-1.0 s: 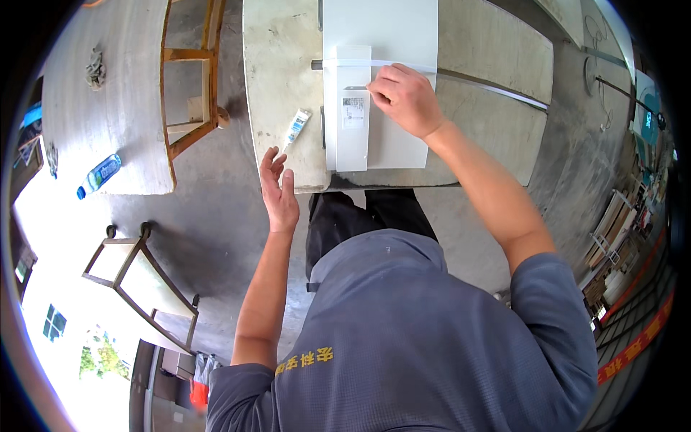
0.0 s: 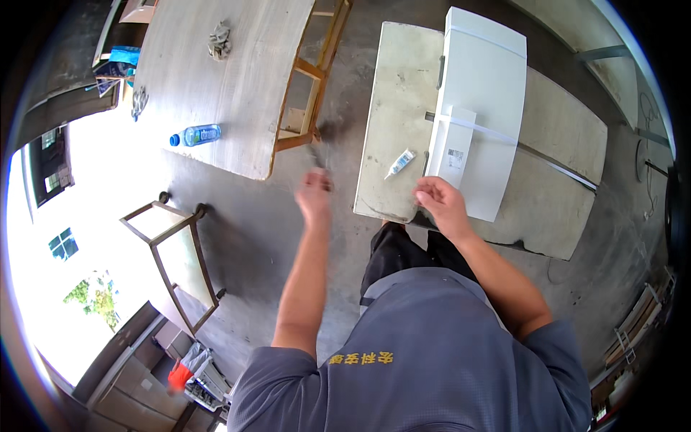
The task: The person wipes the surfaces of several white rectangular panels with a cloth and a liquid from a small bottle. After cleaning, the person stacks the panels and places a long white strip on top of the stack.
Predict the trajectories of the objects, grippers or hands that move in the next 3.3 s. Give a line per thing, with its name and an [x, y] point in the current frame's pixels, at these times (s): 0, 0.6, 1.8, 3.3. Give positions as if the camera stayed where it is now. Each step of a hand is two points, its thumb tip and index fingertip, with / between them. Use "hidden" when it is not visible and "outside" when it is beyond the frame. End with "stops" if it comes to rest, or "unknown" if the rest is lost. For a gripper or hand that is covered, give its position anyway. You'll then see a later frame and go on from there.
strapped stack of white panels: [479, 122] [479, 122] [488, 64] [511, 61]
thin metal blade: [315, 158] [259, 149] stops
long white packing strap: [567, 173] [567, 173] [557, 166] [626, 112]
left hand: [318, 174]/[323, 176] [393, 198]/[408, 207] [451, 131]/[427, 90] [490, 123]/[516, 95]
right hand: [420, 196]/[418, 186] [481, 206]/[496, 201] [560, 163]/[558, 171] [510, 125]/[504, 118]

